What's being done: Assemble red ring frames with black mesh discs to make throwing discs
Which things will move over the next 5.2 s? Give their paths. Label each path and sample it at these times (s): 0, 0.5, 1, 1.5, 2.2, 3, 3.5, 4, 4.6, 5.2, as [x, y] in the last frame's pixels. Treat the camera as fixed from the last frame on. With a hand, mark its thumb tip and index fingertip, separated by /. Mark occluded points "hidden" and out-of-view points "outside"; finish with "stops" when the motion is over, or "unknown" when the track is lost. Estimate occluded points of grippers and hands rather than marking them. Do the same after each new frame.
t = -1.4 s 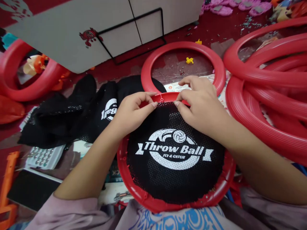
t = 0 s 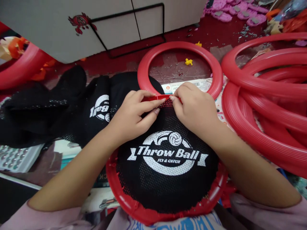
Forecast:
red ring frame with pegs: [166, 158] [164, 161] [165, 160] [165, 160] [165, 165] [166, 164] stops
left hand: [157, 110]/[167, 102] [157, 113]/[162, 106] [158, 114]/[164, 108] [159, 113]/[165, 107] [162, 112]/[163, 107] [165, 103]/[162, 106] stops
right hand: [175, 97]/[174, 99] [176, 101]/[175, 106] [178, 101]/[177, 107] [179, 101]/[177, 106] [173, 110]/[173, 109] [188, 115]/[190, 118] [193, 108]/[197, 113] [199, 110]/[203, 115] [196, 108]/[196, 112] [191, 104]/[189, 110]

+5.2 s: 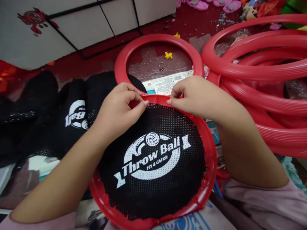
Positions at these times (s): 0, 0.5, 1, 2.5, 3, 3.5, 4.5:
red ring frame with pegs: [153, 163] [153, 164] [152, 164] [153, 170] hidden hidden hidden
red ribbed cover ring: [159, 68] [159, 68] [159, 68] [156, 70] [131, 4] hidden hidden
left hand: [146, 102]/[143, 107] [145, 102]/[143, 109] [145, 103]/[143, 109] [104, 189]/[101, 185] unknown
right hand: [172, 100]/[172, 106] [170, 101]/[169, 108] [168, 103]/[170, 110] [173, 98]/[169, 100] [149, 44]/[170, 54] unknown

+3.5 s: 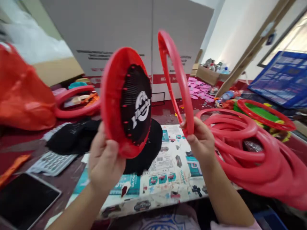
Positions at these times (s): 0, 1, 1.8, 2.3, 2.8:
red ring frame with pegs: hidden [129, 114] [135, 113] [138, 112] [134, 114]
red ribbed cover ring: [176, 83] [142, 108] [145, 109] [148, 107] [143, 111]
right hand: [187, 138]/[184, 120] [160, 155]/[159, 137] [160, 156]/[158, 142] [162, 158]/[159, 143] [149, 159]/[146, 144]

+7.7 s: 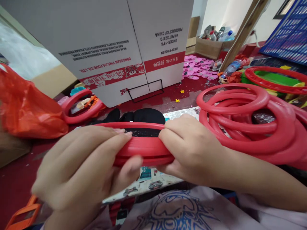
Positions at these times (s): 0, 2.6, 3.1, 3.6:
red ring frame with pegs: [134, 152] [103, 133] [112, 130] [119, 127]
red ribbed cover ring: [134, 137] [104, 124] [113, 121] [121, 118]
right hand: [153, 156]/[164, 148] [156, 139]/[160, 133] [154, 166]/[150, 125] [156, 144]/[158, 132]

